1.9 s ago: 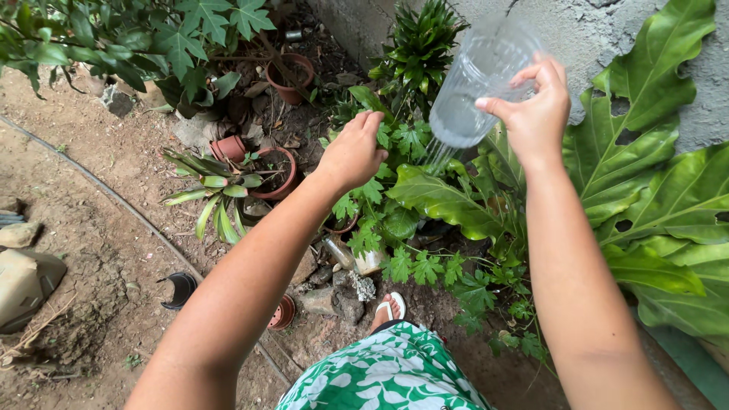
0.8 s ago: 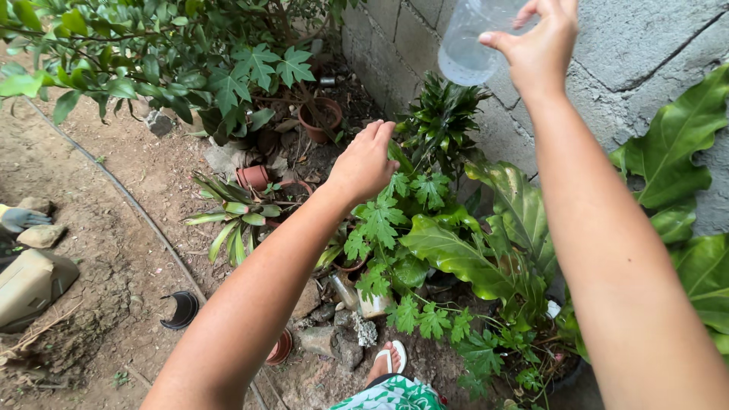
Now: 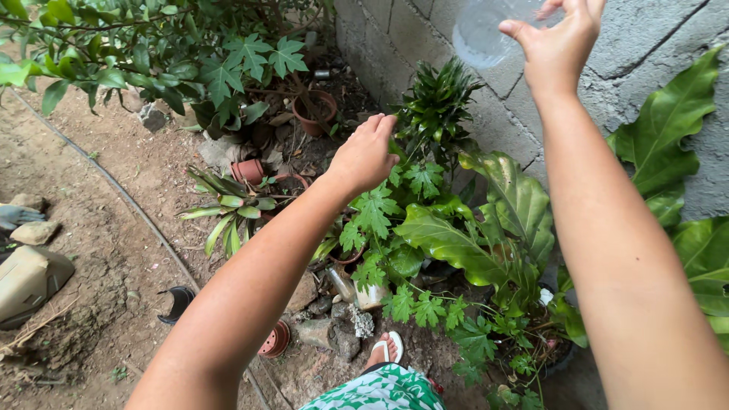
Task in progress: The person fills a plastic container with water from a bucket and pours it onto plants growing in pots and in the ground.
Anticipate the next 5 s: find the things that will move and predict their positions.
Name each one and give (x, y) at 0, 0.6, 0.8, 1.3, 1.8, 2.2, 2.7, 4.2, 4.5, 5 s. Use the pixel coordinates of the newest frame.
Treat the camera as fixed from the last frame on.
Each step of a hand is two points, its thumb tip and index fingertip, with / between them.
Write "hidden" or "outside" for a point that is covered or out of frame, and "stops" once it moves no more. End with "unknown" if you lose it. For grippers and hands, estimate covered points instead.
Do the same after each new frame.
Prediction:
clear perforated plastic container: (496, 18) (509, 13) (488, 8) (458, 7) (499, 14) (524, 40) (489, 68) (471, 116) (508, 127) (521, 133)
left hand: (395, 160)/(390, 116) (396, 147)/(390, 103) (391, 138)/(384, 94) (377, 136)/(369, 93) (395, 147)/(390, 105) (422, 156)/(421, 112) (406, 183)/(403, 143) (383, 201)/(377, 163) (401, 204)/(399, 166) (406, 204)/(406, 166)
right hand: (506, 34)/(546, 20) (520, 26)/(563, 15) (498, 26)/(539, 14) (466, 21)/(500, 5) (505, 24)/(545, 9) (526, 50)/(570, 37) (484, 85)/(523, 66) (469, 132)/(504, 117) (502, 143)/(539, 131) (518, 147)/(555, 134)

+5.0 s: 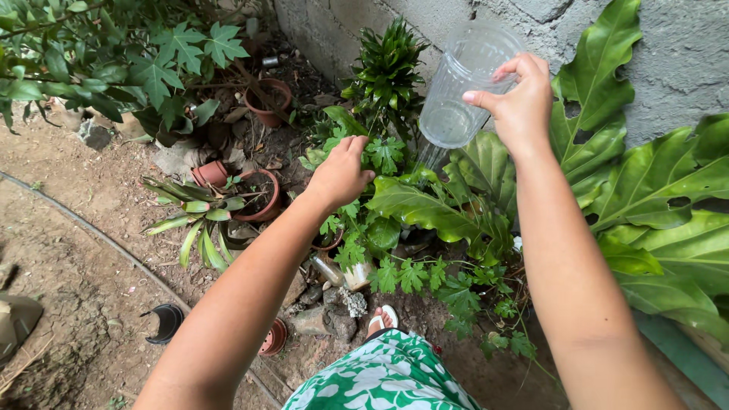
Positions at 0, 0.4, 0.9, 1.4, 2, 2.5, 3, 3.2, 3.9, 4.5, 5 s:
clear perforated plastic container: (468, 85) (457, 85) (430, 75) (415, 100) (486, 67) (478, 74) (444, 105) (450, 95) (387, 42) (362, 34) (399, 2)
left hand: (370, 175)/(364, 137) (369, 176)/(361, 139) (353, 167)/(340, 128) (357, 176)/(346, 139) (388, 173)/(381, 135) (382, 177)/(374, 140) (374, 184)/(365, 148) (368, 184)/(359, 148) (342, 184)/(326, 149) (331, 188)/(315, 154) (346, 183)/(332, 148)
right hand: (467, 99)/(499, 80) (455, 98)/(485, 81) (429, 89)/(457, 70) (418, 114)/(444, 96) (482, 90)/(514, 73) (471, 90)/(502, 75) (442, 118)/(469, 101) (444, 108)/(471, 93) (391, 58)/(416, 33) (362, 54)/(388, 34) (402, 21)/(429, 1)

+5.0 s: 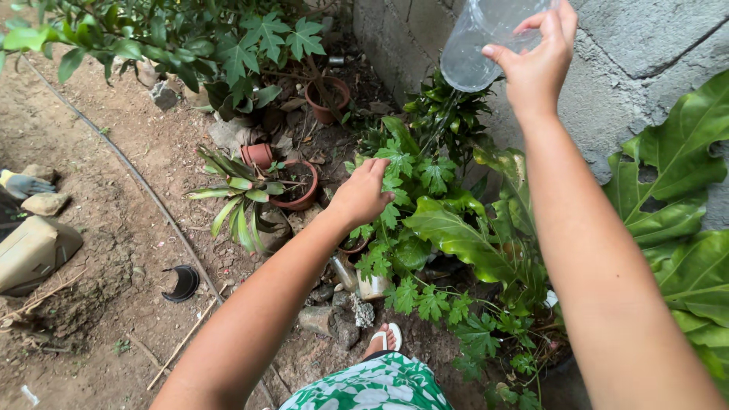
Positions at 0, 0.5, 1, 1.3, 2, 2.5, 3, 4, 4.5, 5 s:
clear perforated plastic container: (491, 32) (528, 63) (494, 121) (476, 130) (506, 139) (431, 190) (287, 267) (304, 391) outside outside
left hand: (392, 196)/(386, 159) (405, 200)/(402, 163) (403, 206)/(401, 169) (398, 208)/(395, 170) (383, 227)/(380, 190) (297, 277)/(293, 237) (163, 360)/(155, 317) outside/(267, 378) outside outside
right hand: (488, 51)/(523, 36) (524, 80)/(560, 67) (494, 130)/(524, 118) (480, 137)/(507, 126) (499, 154)/(531, 150) (423, 211)/(453, 214) (285, 287)/(313, 290) outside outside outside

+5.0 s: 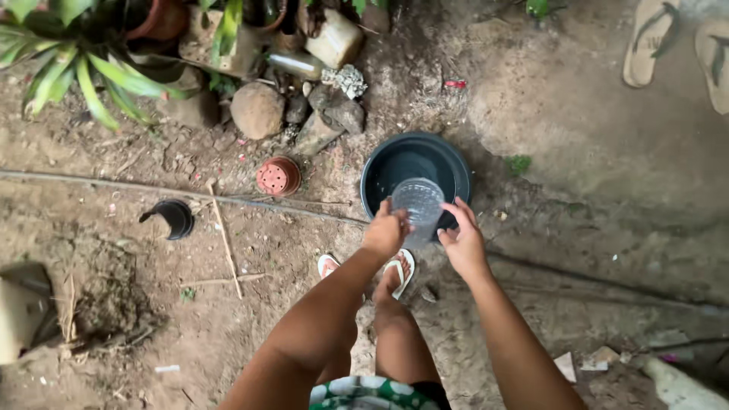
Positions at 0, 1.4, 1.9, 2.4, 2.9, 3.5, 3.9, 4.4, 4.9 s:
clear perforated plastic container: (416, 211) (419, 195) (415, 195) (357, 108) outside outside outside outside outside
left hand: (412, 226)/(409, 213) (414, 184)/(402, 177) (405, 207)/(409, 200) (344, 123)/(343, 114) outside outside outside outside outside
right hand: (441, 230)/(446, 205) (431, 210)/(447, 199) (421, 206)/(442, 198) (378, 128)/(393, 116) (245, 34)/(260, 8) outside outside outside outside

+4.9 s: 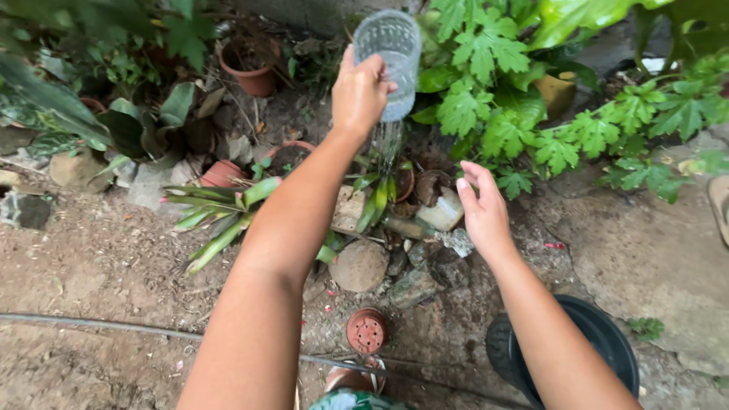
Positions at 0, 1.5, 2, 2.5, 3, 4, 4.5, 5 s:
clear perforated plastic container: (386, 64) (363, 34) outside outside outside outside outside outside
left hand: (391, 85)/(379, 78) (366, 58)/(349, 46) (356, 15)/(338, 4) outside outside outside outside outside
right hand: (461, 184)/(466, 165) (421, 124)/(429, 113) (417, 100)/(425, 87) (414, 58)/(423, 46) (419, 46)/(430, 37) (413, 13)/(427, 4) (412, 18)/(426, 10) (409, 18)/(423, 8)

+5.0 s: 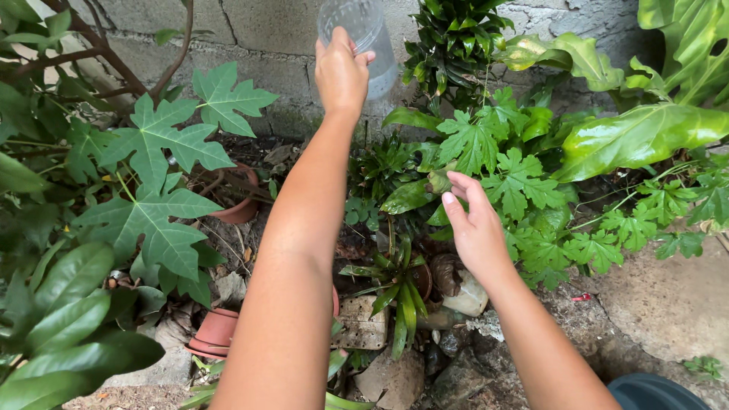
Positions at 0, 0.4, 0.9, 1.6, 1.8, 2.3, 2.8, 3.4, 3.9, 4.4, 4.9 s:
clear perforated plastic container: (358, 42) (359, 42) (357, 53) (355, 130) (359, 162) (382, 218) (410, 225) (372, 244) (276, 287) (226, 314) (236, 295)
left hand: (369, 54)/(346, 51) (369, 54)/(348, 54) (366, 66)/(347, 65) (365, 144)/(340, 145) (367, 177)/(342, 179) (390, 234)/(364, 236) (415, 245)/(388, 243) (379, 266)/(352, 267) (289, 308)/(260, 315) (244, 335)/(209, 347) (252, 315)/(221, 327)
right hand: (447, 197)/(452, 176) (441, 193)/(445, 172) (440, 204)/(446, 182) (439, 246)/(440, 223) (440, 263)/(441, 241) (466, 295)/(465, 271) (482, 315)/(481, 291) (460, 322)/(459, 297) (400, 329)/(398, 303) (364, 338)/(360, 310) (364, 333)/(361, 305)

